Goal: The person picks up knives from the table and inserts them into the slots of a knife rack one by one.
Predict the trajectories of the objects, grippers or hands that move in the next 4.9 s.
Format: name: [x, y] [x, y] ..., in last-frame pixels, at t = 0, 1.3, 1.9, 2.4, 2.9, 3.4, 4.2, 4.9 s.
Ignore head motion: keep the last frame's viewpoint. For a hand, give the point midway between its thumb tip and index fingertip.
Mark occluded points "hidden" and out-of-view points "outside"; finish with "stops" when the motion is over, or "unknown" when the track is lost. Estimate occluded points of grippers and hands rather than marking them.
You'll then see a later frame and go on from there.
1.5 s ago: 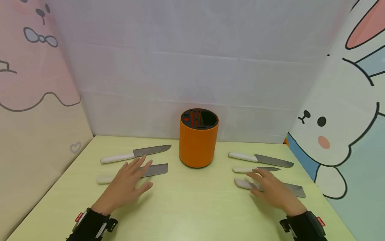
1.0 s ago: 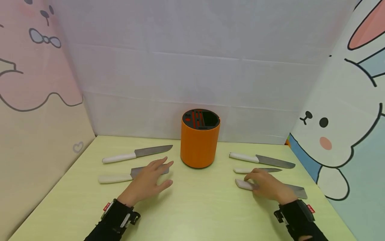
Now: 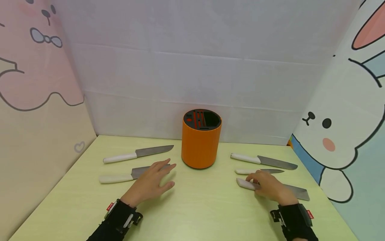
white-handled cleaver knife: [271, 188] [230, 167] [214, 165] [210, 163] [208, 162] stops
left hand: [174, 174] [178, 169] [180, 169] [179, 169] [179, 169] [181, 166] [203, 135] [212, 135]
right hand: [249, 186] [219, 161] [209, 153] [210, 148] [209, 149] stops

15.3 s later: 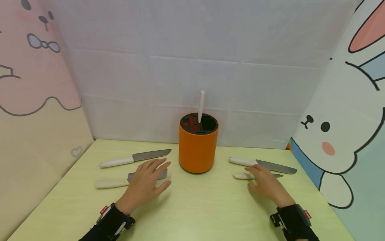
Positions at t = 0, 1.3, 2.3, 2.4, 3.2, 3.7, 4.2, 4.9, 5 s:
small white-handled paring knife: [258, 176] [258, 177] [239, 172] [237, 171] [216, 167] [206, 163] [202, 166] stops
left hand: [169, 173] [170, 173] [170, 173] [170, 173] [170, 173] [170, 173] [172, 172] [182, 164] [185, 160]
right hand: [246, 177] [245, 177] [231, 168] [229, 167] [212, 158] [206, 153] [202, 156] stops

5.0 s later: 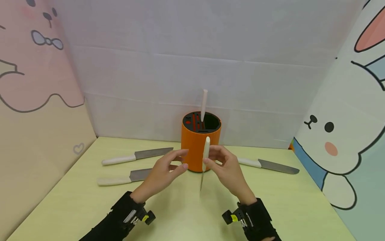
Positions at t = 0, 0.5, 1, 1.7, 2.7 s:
small white-handled paring knife: [205, 164] [204, 165] [204, 164] [205, 159] [205, 103]
left hand: [187, 158] [203, 144] [207, 146] [208, 139] [209, 80]

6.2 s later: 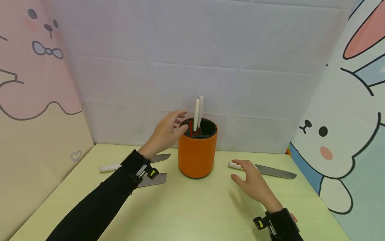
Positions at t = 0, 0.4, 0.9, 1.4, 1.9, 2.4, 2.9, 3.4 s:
left hand: [187, 119] [173, 141] [163, 160] [165, 165] [166, 166] stops
right hand: [231, 168] [237, 170] [241, 171] [241, 173] [244, 171] [241, 163] [244, 167] [245, 168]

